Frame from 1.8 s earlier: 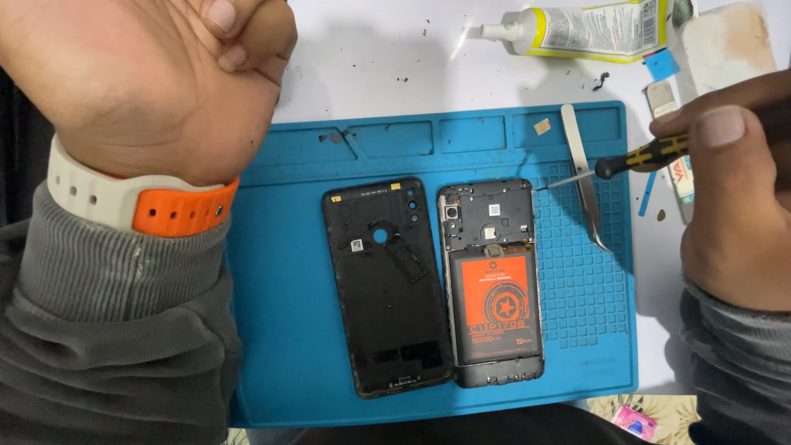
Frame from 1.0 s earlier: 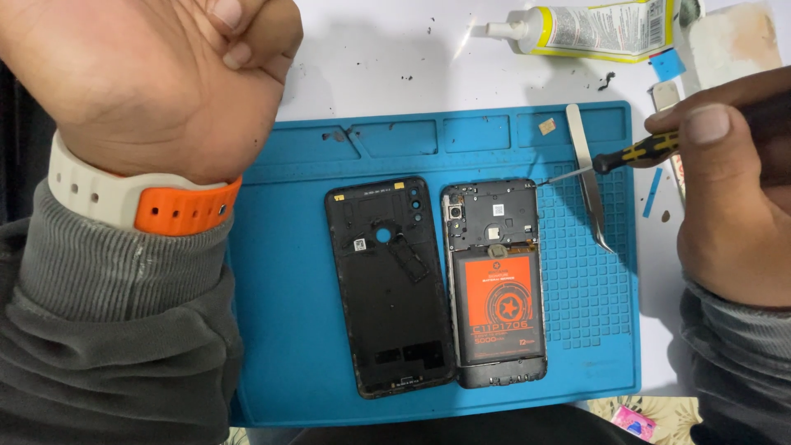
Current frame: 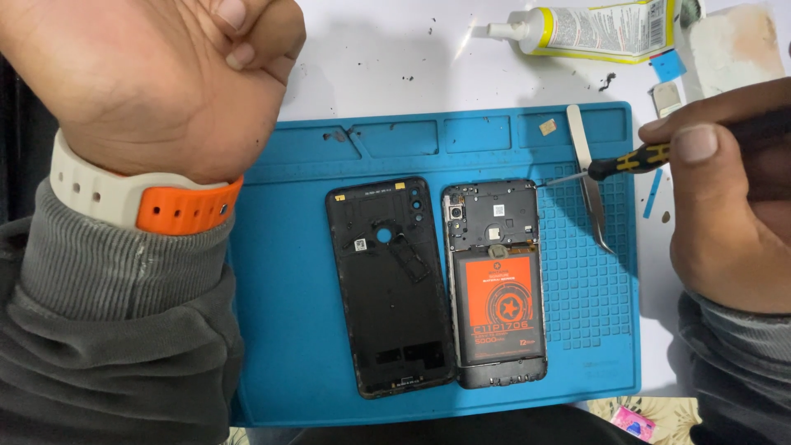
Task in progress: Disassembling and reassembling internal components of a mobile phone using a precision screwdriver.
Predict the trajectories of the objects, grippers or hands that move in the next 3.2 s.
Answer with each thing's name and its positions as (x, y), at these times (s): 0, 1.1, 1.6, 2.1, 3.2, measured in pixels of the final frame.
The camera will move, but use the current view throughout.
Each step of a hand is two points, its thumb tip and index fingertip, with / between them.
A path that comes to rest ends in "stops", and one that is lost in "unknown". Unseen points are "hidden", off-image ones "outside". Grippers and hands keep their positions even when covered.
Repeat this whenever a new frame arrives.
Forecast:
black and yellow precision screwdriver: (655, 155) (659, 168) (658, 169) (659, 186) (656, 177)
right hand: (700, 118)/(656, 135) (636, 174)/(671, 115) (633, 167)/(613, 155) (618, 202)/(730, 138) (626, 185)/(725, 97)

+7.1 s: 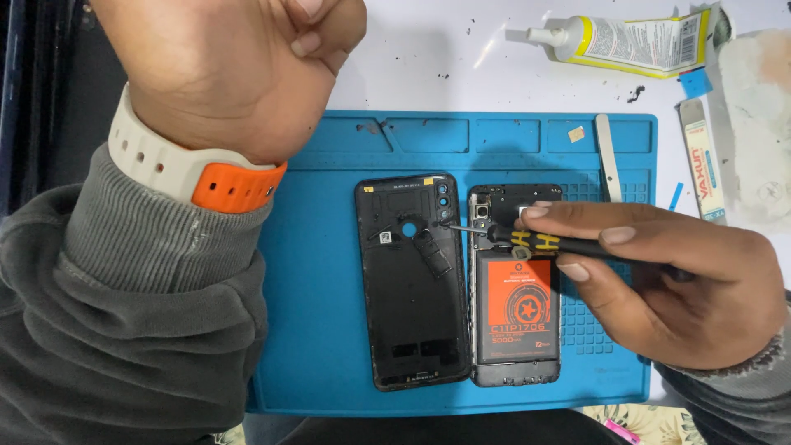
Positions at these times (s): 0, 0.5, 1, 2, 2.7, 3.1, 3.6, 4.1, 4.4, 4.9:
black and yellow precision screwdriver: (569, 246) (580, 240) (639, 198) (636, 191) (602, 160) (583, 192) (618, 178) (591, 193) (595, 186) (591, 199)
right hand: (586, 280)/(607, 236) (599, 266)/(637, 221) (657, 189)/(702, 145) (645, 184)/(700, 131) (580, 188)/(667, 57) (552, 208)/(622, 131) (598, 189)/(706, 84) (562, 198)/(641, 136) (566, 200)/(596, 149) (578, 219)/(617, 145)

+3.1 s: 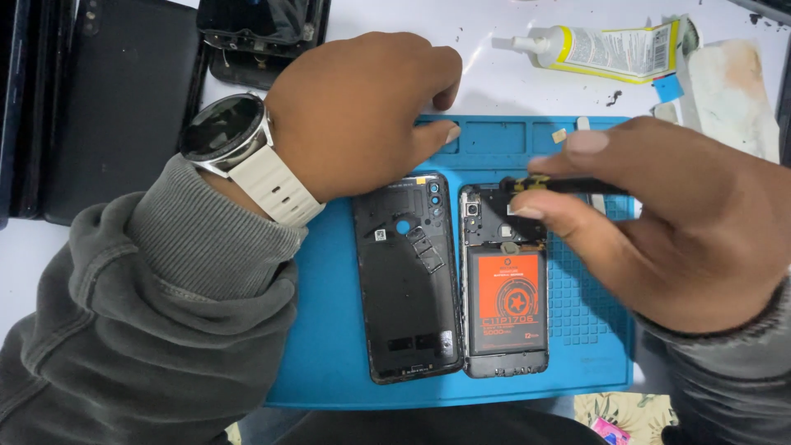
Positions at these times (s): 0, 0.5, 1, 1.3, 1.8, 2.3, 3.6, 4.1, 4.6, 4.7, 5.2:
black and yellow precision screwdriver: (562, 185) (592, 171) (569, 186) (573, 180) (569, 192) (578, 182) (583, 179) (640, 156) (517, 199) (524, 191) (531, 250)
opened phone with orange battery: (504, 281) (504, 281) (504, 281) (504, 281) (504, 281) (504, 281) (504, 281) (504, 281) (504, 281) (504, 281) (519, 295)
right hand: (535, 202)/(595, 129) (575, 183)/(663, 86) (544, 192)/(610, 132) (547, 193)/(573, 145) (558, 210)/(590, 142) (573, 204)/(644, 116) (569, 187)/(648, 117) (575, 174)/(633, 119) (545, 207)/(514, 165) (558, 196)/(520, 163) (577, 314)/(519, 236)

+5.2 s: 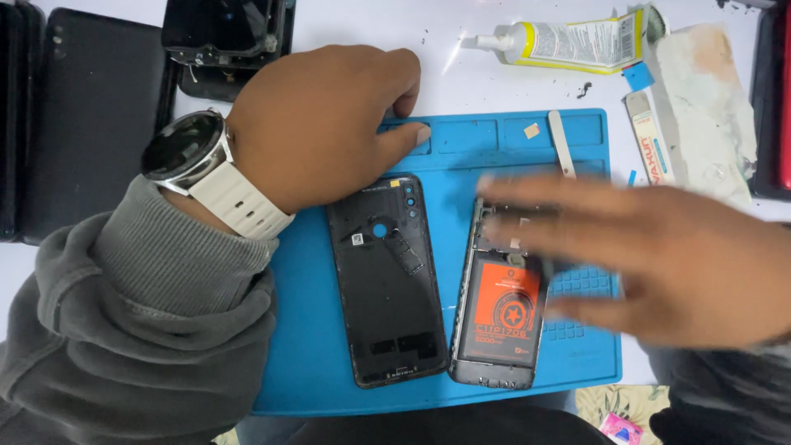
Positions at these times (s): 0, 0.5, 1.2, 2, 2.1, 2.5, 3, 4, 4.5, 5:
black and yellow precision screwdriver: (509, 246) (519, 299) (531, 277) (642, 198) (611, 192) (592, 200) (583, 208) (586, 246) (572, 221) (562, 206)
opened phone with orange battery: (501, 292) (515, 295) (527, 293) (533, 203) (509, 203) (504, 218) (498, 224) (520, 258) (510, 286) (505, 287)
black phone back cover: (386, 279) (386, 279) (386, 279) (386, 279) (386, 279) (386, 279) (386, 279) (383, 282) (421, 283) (412, 255)
curved metal tweezers: (567, 167) (579, 174) (601, 161) (594, 127) stops
left hand: (417, 130)/(388, 117) (419, 128)/(390, 115) (418, 130)/(385, 119) (419, 128)/(383, 120) (416, 129)/(385, 118) (411, 130)/(388, 116) (409, 136)/(385, 117) (387, 171)/(372, 162) (414, 165)/(402, 177) (423, 147)/(406, 155)
right hand: (557, 307)/(492, 233) (551, 341)/(487, 268) (551, 337)/(519, 250) (573, 220)/(588, 211) (552, 220)/(564, 204) (551, 215)/(555, 207) (546, 221)/(546, 198) (567, 275)/(539, 131) (540, 244)/(529, 192) (528, 227)/(523, 187)

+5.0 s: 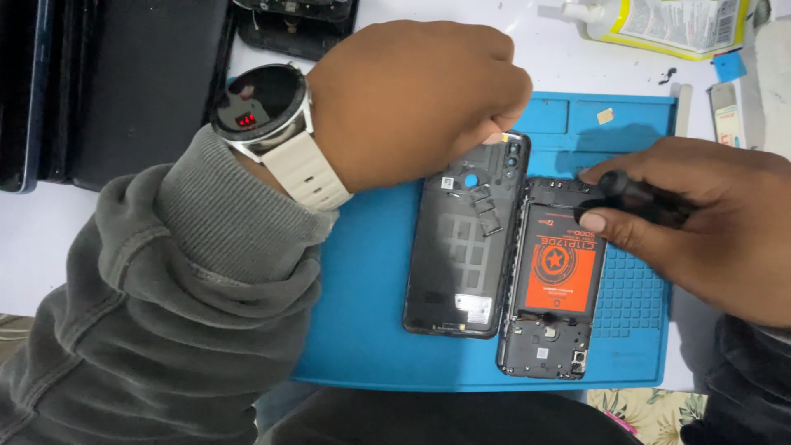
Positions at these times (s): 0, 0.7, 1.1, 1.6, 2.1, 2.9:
black and yellow precision screwdriver: (630, 198) (633, 192) (697, 136) (589, 133) (672, 135) (725, 145)
left hand: (487, 120)/(471, 127) (477, 37)/(467, 62) (509, 1)/outside outside/(533, 6) (543, 68)/(543, 82) (570, 128)/(544, 166)
right hand: (590, 216)/(587, 173) (607, 210)/(600, 179) (705, 127)/(699, 94) (588, 129)/(649, 98) (703, 126)/(778, 57) outside/(727, 120)

